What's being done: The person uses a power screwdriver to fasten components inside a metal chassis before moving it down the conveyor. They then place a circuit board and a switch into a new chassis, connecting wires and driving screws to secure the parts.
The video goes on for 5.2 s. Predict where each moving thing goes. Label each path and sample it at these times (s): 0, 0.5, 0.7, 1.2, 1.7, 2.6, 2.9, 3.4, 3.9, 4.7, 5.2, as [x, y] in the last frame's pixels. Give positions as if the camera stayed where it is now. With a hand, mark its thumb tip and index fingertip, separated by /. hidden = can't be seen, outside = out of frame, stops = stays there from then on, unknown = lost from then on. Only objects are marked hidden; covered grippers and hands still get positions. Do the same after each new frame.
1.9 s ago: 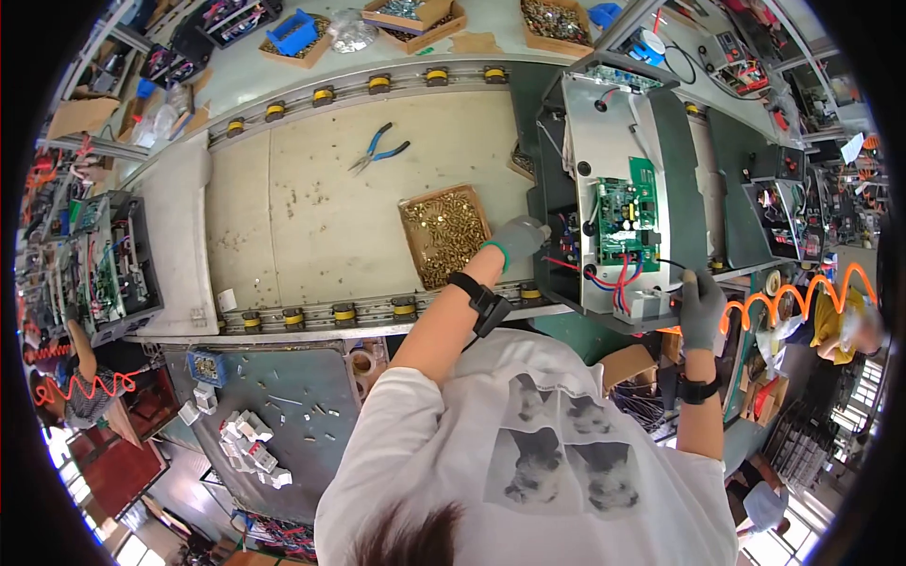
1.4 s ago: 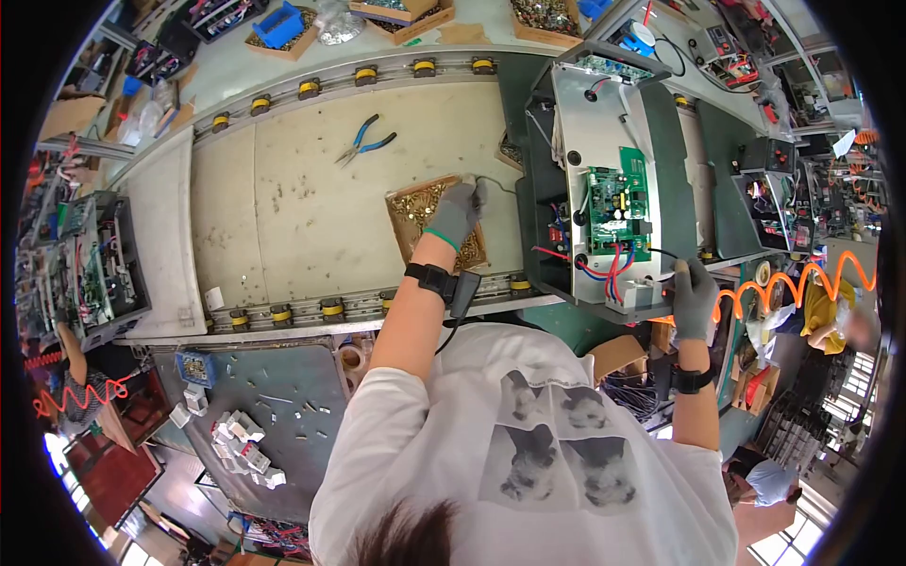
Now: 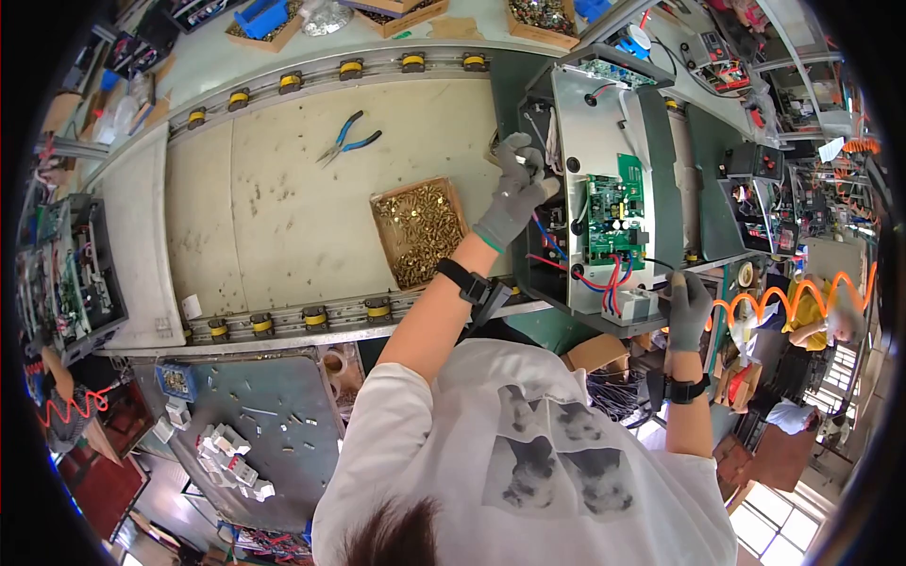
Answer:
thin black wire with white connector: [518, 160] [547, 223] [557, 228] [564, 229] [569, 229] [579, 217] [581, 215] [574, 218] [577, 208] [607, 202] [597, 191]
left hand: [552, 186]/[535, 144] [551, 223]/[551, 210] [557, 232]/[561, 226] [560, 233]/[566, 224] [562, 234]/[565, 227] [563, 226]/[557, 208] [561, 236]/[559, 215] [561, 237]/[562, 208] [541, 245]/[542, 212] [554, 214]/[559, 198] [596, 213]/[598, 205]
right hand: [679, 274]/[673, 285] [681, 276]/[672, 283] [679, 278]/[670, 283] [680, 274]/[670, 282] [682, 272]/[670, 281] [681, 275]/[672, 284] [680, 276]/[670, 281] [589, 237]/[581, 215] [596, 231]/[585, 223] [655, 209]/[641, 193] [607, 193]/[596, 187]

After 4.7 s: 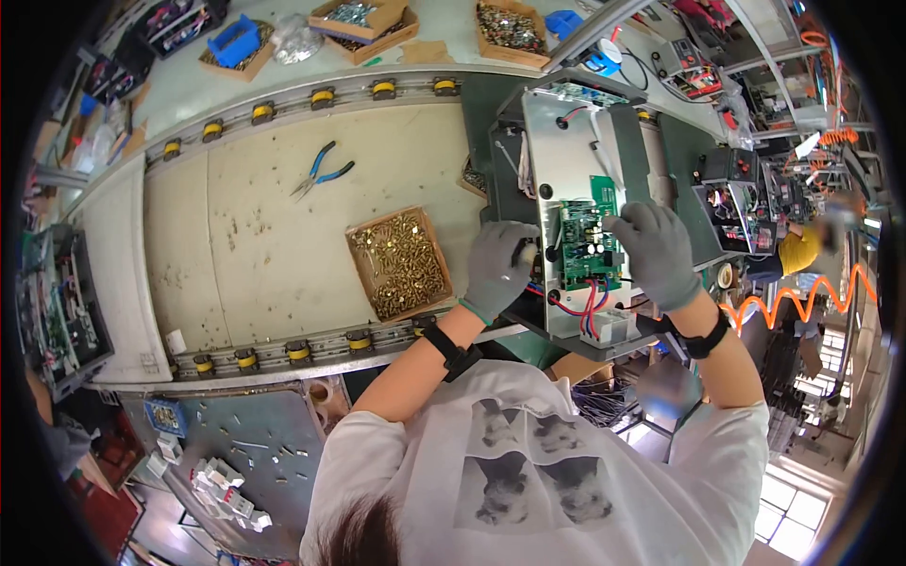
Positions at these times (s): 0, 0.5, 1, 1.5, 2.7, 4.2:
thin black wire with white connector: [580, 231] [558, 221] [539, 229] [567, 226] [559, 228] hidden
thin red and black wire lead: [576, 110] [576, 110] [576, 110] [576, 110] [576, 110] [594, 143]
left hand: [528, 244]/[533, 228] [570, 241]/[572, 233] [537, 226]/[535, 218] [500, 234]/[504, 232] [495, 210]/[498, 205] [521, 210]/[534, 183]
right hand: [628, 235]/[614, 221] [580, 223]/[569, 217] [562, 226]/[558, 222] [582, 199]/[592, 203] [569, 213]/[572, 207] [616, 152]/[605, 152]

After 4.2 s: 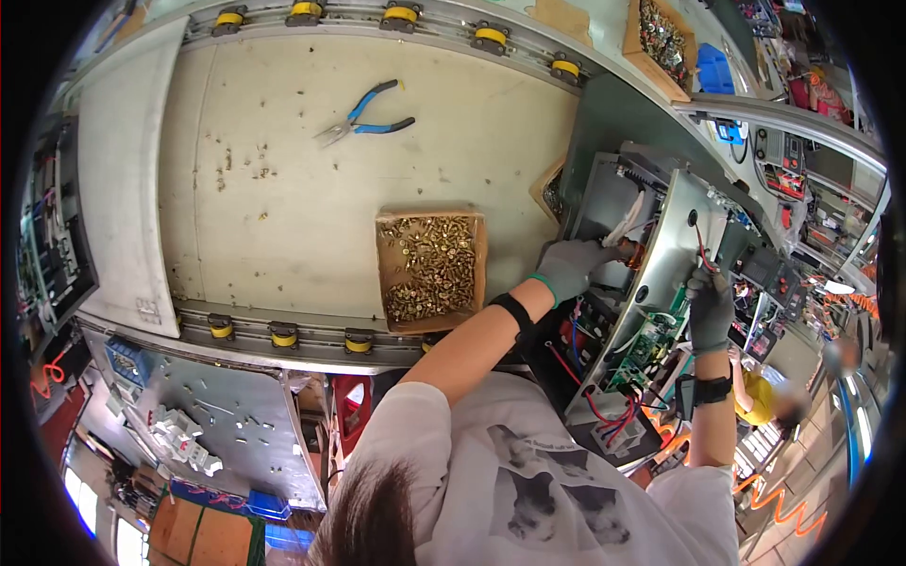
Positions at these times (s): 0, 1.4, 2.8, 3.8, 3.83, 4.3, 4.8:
thin red and black wire lead: [702, 248] [698, 244] [716, 226] stops
red and black wire with white connector: hidden hidden [632, 277] [625, 282] [625, 282] [660, 320] [659, 323]
left hand: [595, 272]/[621, 249] [659, 231]/[676, 241] [621, 282]/[626, 269] [613, 287]/[626, 277] [613, 286]/[625, 277] [622, 259]/[637, 232] [657, 253]/[664, 215]
right hand: [717, 271]/[706, 263] [715, 267]/[699, 259] [664, 314]/[663, 300] [640, 304]/[653, 285] [640, 302]/[652, 286] [662, 341]/[663, 328] [672, 346]/[672, 337]

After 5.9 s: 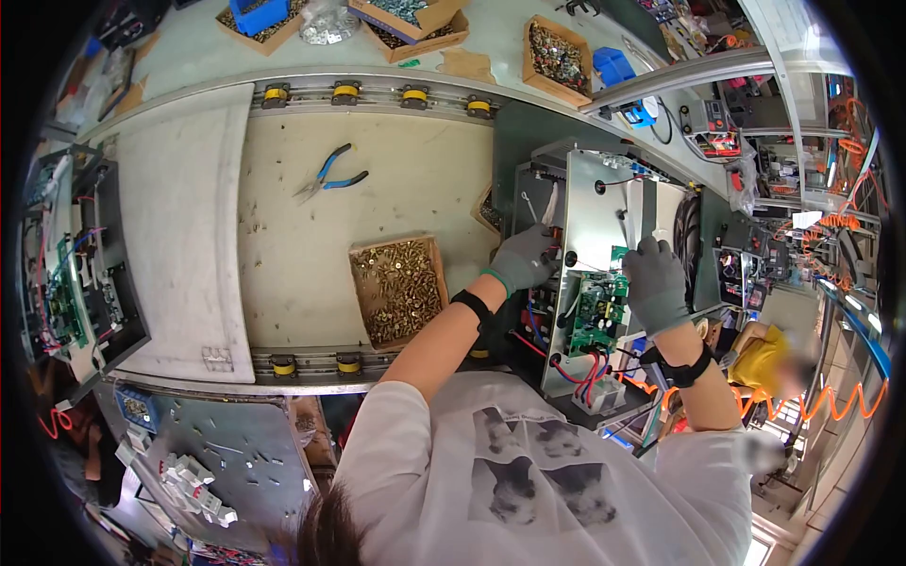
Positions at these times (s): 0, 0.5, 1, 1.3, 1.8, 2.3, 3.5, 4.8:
red and black wire with white connector: [597, 269] [611, 252] [609, 254] [617, 272] [617, 262] [607, 268] [601, 264] [623, 278]
left hand: [553, 261]/[553, 246] [561, 278]/[558, 244] [575, 296]/[570, 275] [605, 307]/[601, 287] [591, 303]/[584, 278] [574, 292]/[574, 279] [580, 298]/[577, 283] [558, 311]/[556, 301]
right hand: [639, 279]/[634, 268] [653, 263]/[653, 253] [618, 279]/[610, 282] [615, 290]/[610, 289] [608, 287]/[616, 291] [599, 293]/[608, 296] [598, 286]/[607, 279] [633, 258]/[636, 238]

